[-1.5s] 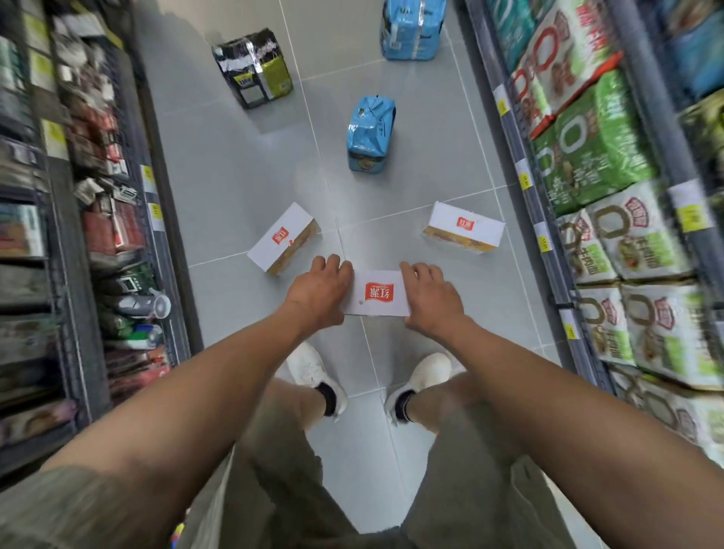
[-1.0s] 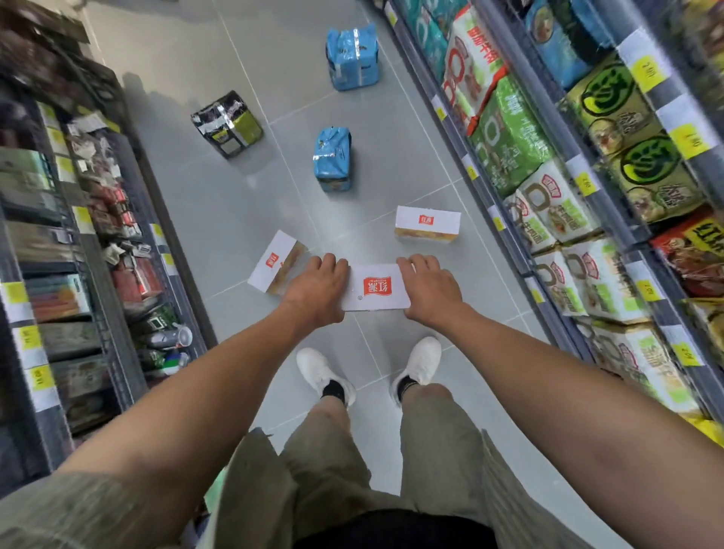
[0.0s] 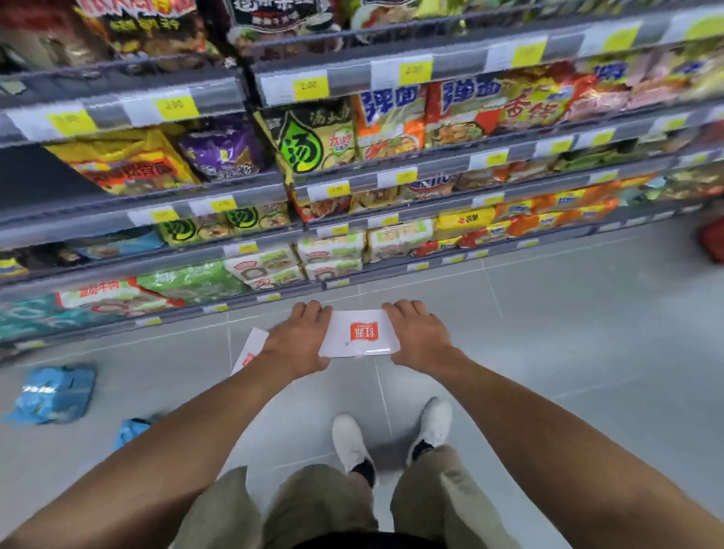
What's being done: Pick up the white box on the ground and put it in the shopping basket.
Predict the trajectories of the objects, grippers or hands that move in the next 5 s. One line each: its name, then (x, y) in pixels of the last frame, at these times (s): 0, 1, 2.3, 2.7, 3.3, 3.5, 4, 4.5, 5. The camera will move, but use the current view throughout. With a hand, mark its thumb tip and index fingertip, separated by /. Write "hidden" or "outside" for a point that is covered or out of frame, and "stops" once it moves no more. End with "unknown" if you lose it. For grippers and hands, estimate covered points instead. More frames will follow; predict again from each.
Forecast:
white box with red logo: (361, 333) outside outside outside outside outside outside outside outside
left hand: (329, 358)/(327, 304) (718, 543)/outside outside outside outside outside outside outside outside
right hand: (393, 355)/(387, 304) outside outside outside outside outside outside outside outside

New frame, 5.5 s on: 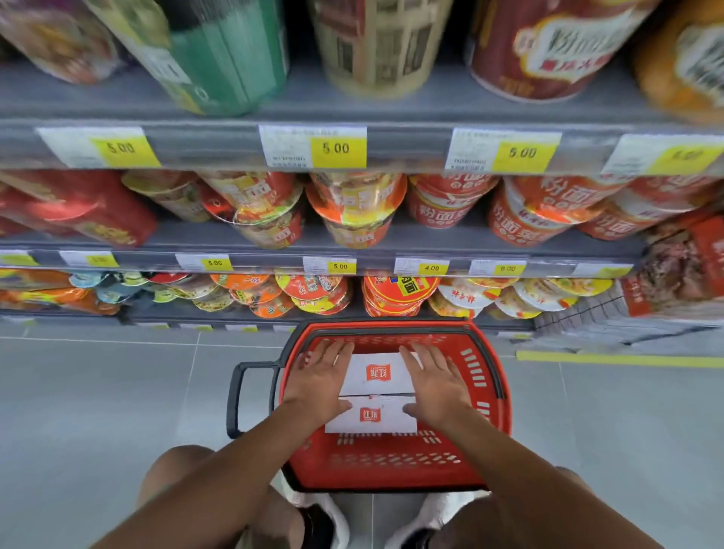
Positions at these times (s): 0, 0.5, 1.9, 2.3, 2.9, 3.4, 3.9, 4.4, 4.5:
white box with red logo: (377, 372) (354, 424) hidden hidden hidden hidden hidden hidden hidden
left hand: (351, 399)/(347, 336) (273, 497)/(274, 324) unknown
right hand: (402, 401)/(405, 340) (387, 492)/(459, 332) unknown

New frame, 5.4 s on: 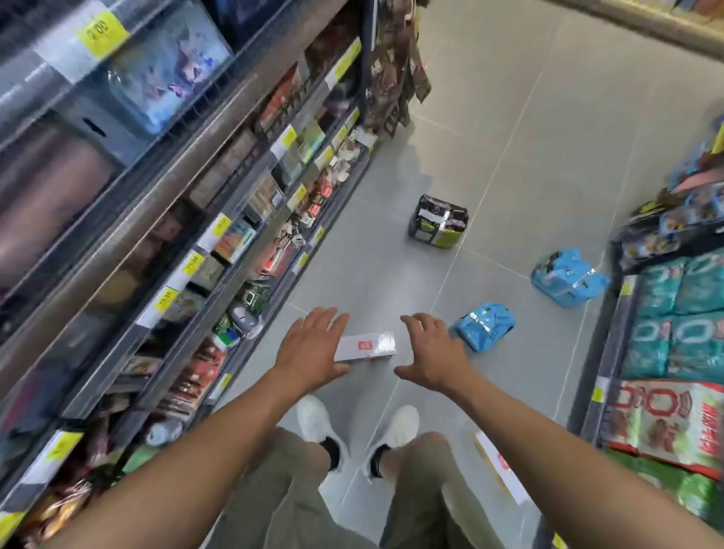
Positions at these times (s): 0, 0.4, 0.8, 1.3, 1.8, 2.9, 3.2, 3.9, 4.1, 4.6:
white box with red logo: (363, 346) (363, 346) (364, 346) (364, 348) (364, 339) (443, 318) (563, 341) outside outside outside
left hand: (350, 366)/(345, 309) (353, 347)/(349, 309) (355, 362)/(354, 329) (354, 357)/(353, 332) (350, 350)/(354, 322) (422, 347)/(439, 283) (544, 360)/(585, 302) outside outside outside
right hand: (396, 368)/(404, 317) (376, 353)/(380, 318) (372, 359)/(370, 326) (372, 355)/(371, 332) (374, 352)/(374, 325) (462, 357)/(473, 290) (577, 387)/(615, 329) outside outside outside

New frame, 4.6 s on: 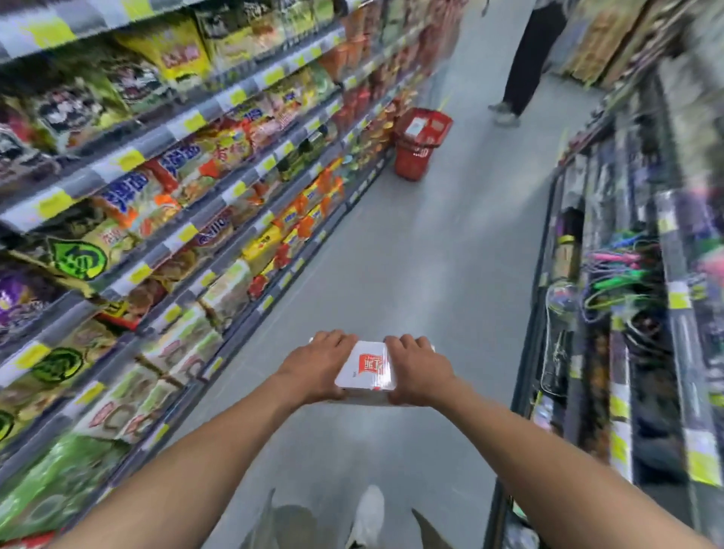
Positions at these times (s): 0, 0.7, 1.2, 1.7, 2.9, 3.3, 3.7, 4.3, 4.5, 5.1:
white box with red logo: (370, 368) (404, 356) (373, 322) (424, 259) (438, 134) (446, 103) (455, 82) (495, 65) (491, 62) (461, 54)
left hand: (352, 391)/(355, 340) (379, 373)/(395, 327) (354, 336)/(366, 296) (411, 269)/(418, 238) (426, 137)/(435, 121) (436, 107)/(440, 95) (446, 84)/(451, 75) (490, 68)/(489, 58) (488, 65)/(483, 58) (468, 54)/(449, 54)
right hand: (379, 395)/(390, 343) (410, 385)/(423, 338) (378, 349)/(391, 310) (427, 281)/(438, 251) (442, 147)/(449, 132) (451, 114)/(455, 101) (457, 90)/(463, 80) (502, 72)/(503, 65) (499, 67)/(496, 60) (470, 59)/(460, 52)

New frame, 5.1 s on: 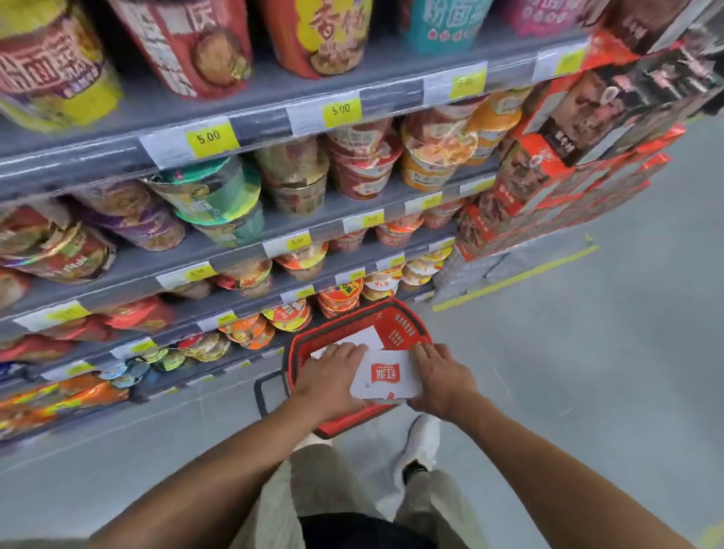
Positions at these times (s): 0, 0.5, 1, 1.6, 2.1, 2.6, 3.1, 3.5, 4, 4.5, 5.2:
white box with red logo: (385, 375) (370, 372) (358, 376) (355, 372) (359, 383) (359, 383) hidden hidden hidden hidden hidden
left hand: (383, 404)/(364, 343) (363, 399)/(344, 356) (350, 393)/(338, 361) (345, 391)/(334, 356) (327, 371)/(296, 314) (233, 489)/(141, 460) outside unknown
right hand: (403, 400)/(414, 346) (393, 380)/(379, 338) (377, 374)/(367, 353) (369, 377)/(359, 347) (356, 365)/(342, 294) (258, 465)/(194, 371) outside outside outside unknown

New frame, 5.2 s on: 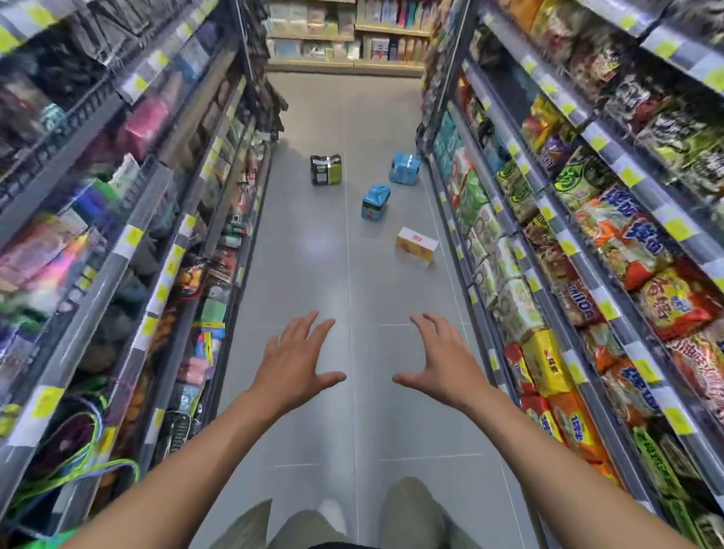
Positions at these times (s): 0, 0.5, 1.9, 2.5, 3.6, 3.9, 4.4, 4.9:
white box with red logo: (416, 245) (416, 245) (416, 245) (416, 245) (417, 243) (419, 229) (437, 167) (490, 146)
left hand: (343, 370)/(328, 316) (375, 250)/(366, 214) (428, 139)/(431, 123) (425, 162)/(435, 151) (408, 237)/(413, 229) (408, 219)/(414, 213) (428, 152)/(436, 146) (479, 126)/(494, 122)
right hand: (391, 373)/(413, 313) (405, 252)/(425, 218) (455, 143)/(473, 131) (453, 167)/(467, 159) (421, 243)/(426, 234) (421, 228)/(429, 219) (442, 165)/(452, 156) (493, 141)/(511, 133)

